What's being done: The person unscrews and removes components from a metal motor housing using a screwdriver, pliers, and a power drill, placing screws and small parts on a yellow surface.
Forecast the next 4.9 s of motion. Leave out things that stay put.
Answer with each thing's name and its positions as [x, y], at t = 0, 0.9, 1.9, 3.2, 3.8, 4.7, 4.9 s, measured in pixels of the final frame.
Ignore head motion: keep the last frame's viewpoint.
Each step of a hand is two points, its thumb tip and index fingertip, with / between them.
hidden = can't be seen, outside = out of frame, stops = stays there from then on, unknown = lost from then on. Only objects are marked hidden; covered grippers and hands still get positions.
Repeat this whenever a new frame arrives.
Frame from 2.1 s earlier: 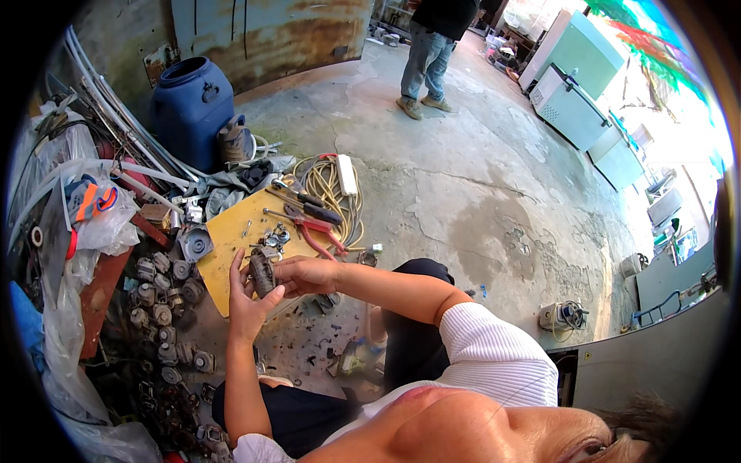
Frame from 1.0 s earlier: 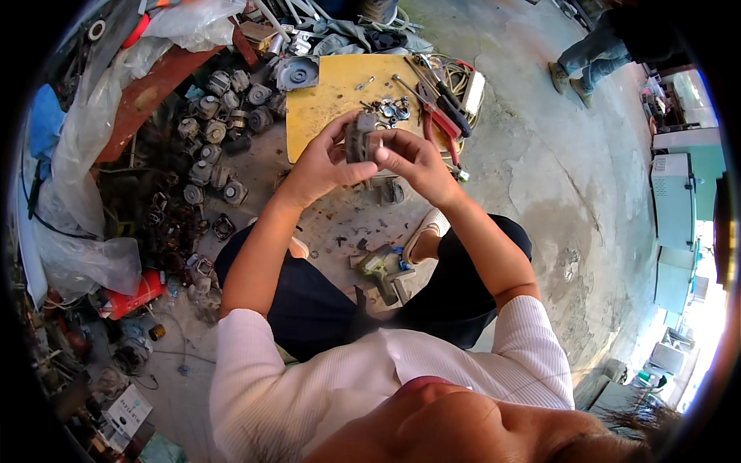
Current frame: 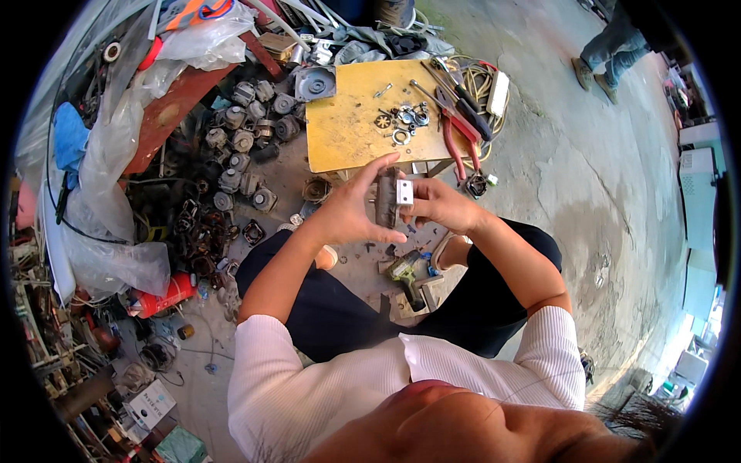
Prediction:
square metal motor housing cover: [391, 198] [403, 230] [395, 264] [351, 220] [365, 196] [261, 136] [255, 131]
small motor rotor with shaft: hidden hidden hidden [433, 207] [426, 174] [399, 182] [400, 200]
small metal retaining ring: hidden hidden hidden hidden [361, 197] [261, 137] [255, 132]
left hand: [400, 239]/[396, 154] [409, 269]/[418, 198] [399, 291]/[413, 237] [372, 247]/[359, 194] [332, 188]/[384, 173] [208, 145]/[268, 113] [207, 139]/[259, 111]
right hand: [400, 207]/[388, 205] [403, 226]/[402, 241] [389, 256]/[394, 267] [421, 216]/[423, 209] [413, 191]/[424, 162] [405, 173]/[395, 181] [398, 187]/[395, 198]

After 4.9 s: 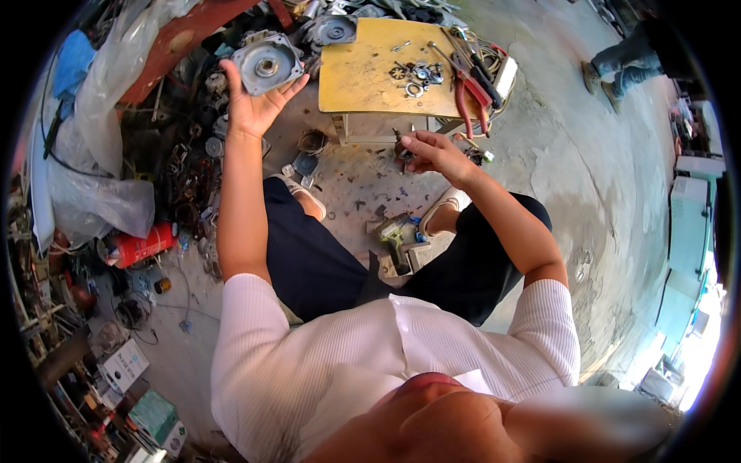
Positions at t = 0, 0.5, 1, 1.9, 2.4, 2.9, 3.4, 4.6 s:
square metal motor housing cover: [267, 65] [223, 103] [200, 100] [255, 64] [244, 79] [200, 130] [207, 133] [254, 77]
small motor rotor with shaft: [404, 150] [408, 167] [374, 192] [399, 204] hidden hidden hidden outside
left hand: [216, 66]/[275, 46] [187, 107]/[222, 92] [166, 122]/[193, 98] [200, 75]/[241, 58] [217, 81]/[249, 65] [178, 138]/[206, 116] [182, 137]/[210, 120] [219, 85]/[254, 71]
right hand: [405, 137]/[399, 149] [402, 167]/[406, 175] [363, 186]/[368, 191] [388, 201]/[394, 203] [412, 182]/[419, 186] [429, 161]/[427, 172] [436, 150]/[428, 160] outside

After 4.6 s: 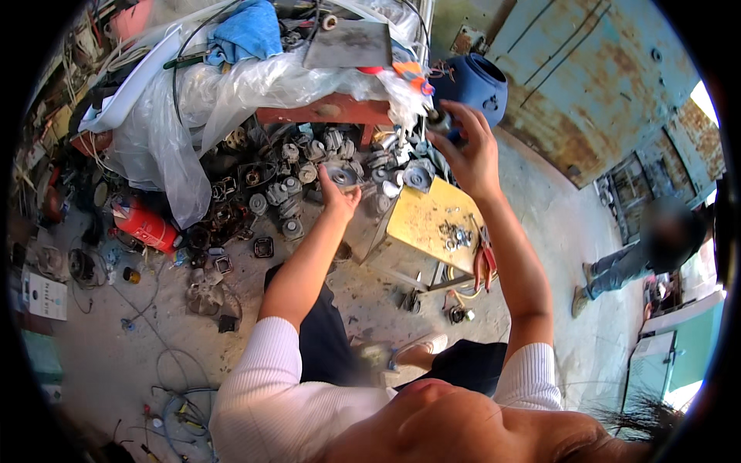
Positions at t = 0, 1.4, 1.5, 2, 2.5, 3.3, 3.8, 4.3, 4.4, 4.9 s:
square metal motor housing cover: [343, 176] [360, 172] [361, 175] [377, 175] [412, 187] [413, 199] [422, 202] stops
black-handled screwdriver: [493, 240] [493, 240] [493, 240] [493, 240] [511, 234] [457, 246] [456, 246] [445, 253] [446, 255] [434, 251]
small metal retaining ring: hidden [359, 173] [361, 175] [377, 176] [411, 189] [412, 199] [421, 202] stops
left hand: [318, 163]/[342, 170] [330, 161]/[360, 162] [334, 162]/[365, 163] [355, 159]/[382, 164] [398, 169]/[426, 180] [395, 166]/[432, 189] [411, 172]/[437, 191] [415, 177]/[438, 195] stops
right hand: [432, 135]/[447, 105] [452, 79]/[459, 83] [487, 151]/[488, 149] [502, 254]/[507, 259] [516, 253]/[508, 257] [461, 264]/[460, 249] [458, 265]/[460, 248] [454, 263]/[443, 251] [452, 264]/[440, 250] [430, 266]/[430, 249]

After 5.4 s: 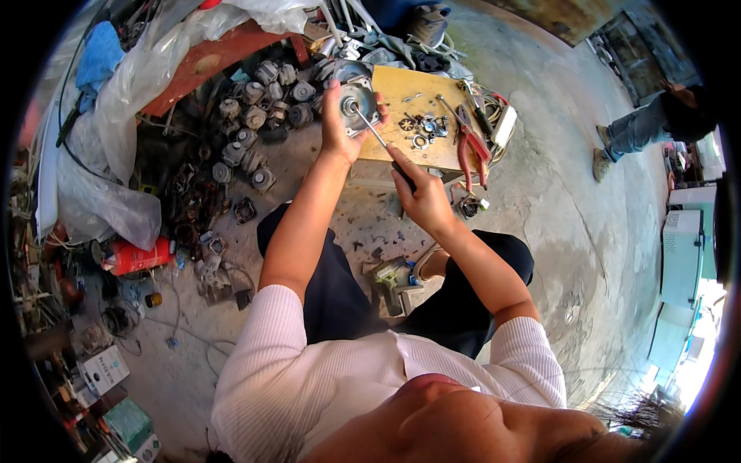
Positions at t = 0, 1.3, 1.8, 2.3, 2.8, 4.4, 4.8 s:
square metal motor housing cover: [357, 106] [360, 104] [361, 104] [371, 110] [375, 111] [359, 108] [359, 109]
black-handled screwdriver: [391, 157] [401, 151] [401, 161] [403, 166] [403, 168] [420, 161] [419, 161]
small metal retaining ring: [351, 106] [357, 101] [358, 102] [365, 108] [370, 111] [357, 108] [358, 109]
left hand: [332, 82]/[370, 88] [342, 80]/[382, 79] [336, 75]/[381, 80] [349, 79]/[389, 90] [360, 82]/[388, 91] [324, 72]/[387, 87] [325, 72]/[388, 88]
right hand: [396, 179]/[394, 152] [406, 170]/[401, 145] [412, 169]/[390, 165] [409, 168]/[394, 188] [401, 172]/[406, 196] [424, 178]/[429, 166] [424, 178]/[427, 167]

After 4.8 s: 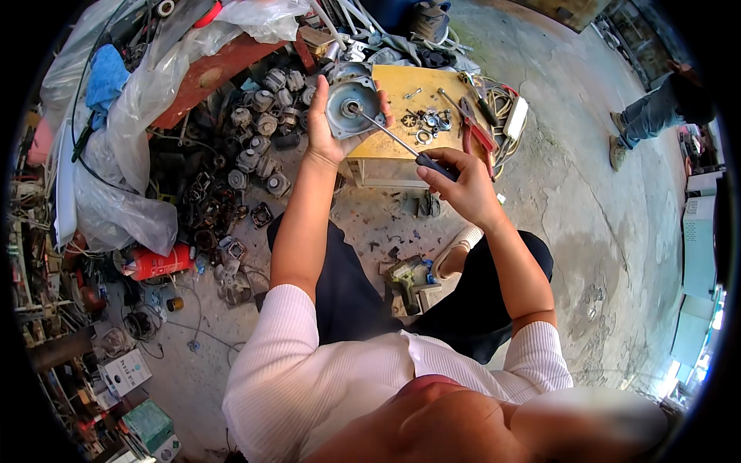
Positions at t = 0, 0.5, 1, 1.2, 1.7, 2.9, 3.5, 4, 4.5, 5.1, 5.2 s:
square metal motor housing cover: [352, 108] [353, 107] [361, 115] [364, 116] [361, 115] hidden [364, 121] [384, 126] [383, 108] [371, 108] [372, 108]
black-handled screwdriver: [416, 155] [416, 155] [417, 157] [417, 160] [404, 169] [405, 186] [403, 148] [454, 134] [488, 135] [443, 152] [441, 152]
small metal retaining ring: [351, 108] [351, 108] [356, 115] [358, 116] [357, 115] hidden [399, 145] hidden hidden hidden hidden
left hand: [315, 75]/[378, 84] [317, 75]/[378, 84] [336, 85]/[381, 95] stops
right hand: [422, 172]/[426, 161] [422, 171]/[424, 158] [425, 171]/[428, 156] [421, 171]/[428, 157] [407, 174]/[400, 182] [410, 184]/[415, 210] [414, 143]/[407, 169] [461, 146]/[462, 136] [502, 139]/[499, 134] [461, 163]/[450, 149] [461, 162]/[450, 148]

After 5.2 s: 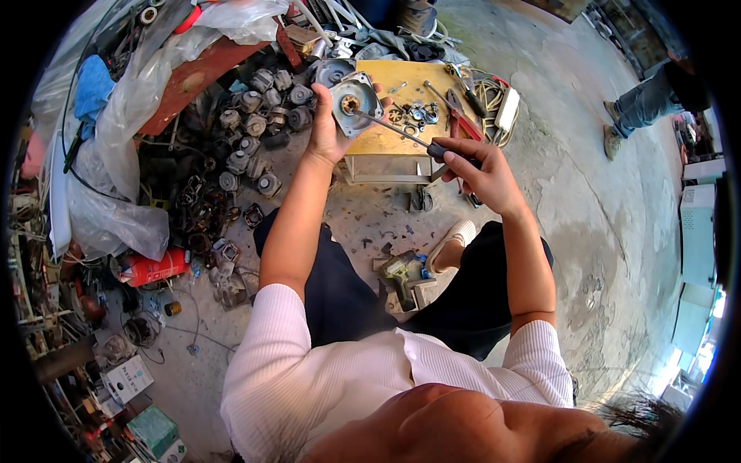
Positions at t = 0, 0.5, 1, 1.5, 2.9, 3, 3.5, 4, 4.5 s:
square metal motor housing cover: [354, 104] [345, 103] [343, 101] [340, 107] [339, 124] [339, 125] [343, 139] [338, 122] [340, 126]
black-handled screwdriver: [426, 146] [410, 147] [399, 148] [399, 148] [409, 153] [409, 154] [410, 161] [412, 150] [412, 154]
left hand: [308, 84]/[371, 79] [318, 100]/[354, 73] [309, 97]/[348, 73] [287, 91]/[355, 79] [288, 97]/[363, 97] [287, 99]/[363, 98] [305, 102]/[370, 117] [291, 92]/[362, 94] [299, 99]/[366, 106]
right hand: [447, 155]/[435, 142] [436, 151]/[418, 147] [418, 159]/[408, 148] [414, 167]/[409, 142] [429, 161]/[417, 148] [428, 162]/[416, 148] [427, 173]/[416, 154] [430, 161]/[420, 143] [430, 163]/[421, 146]

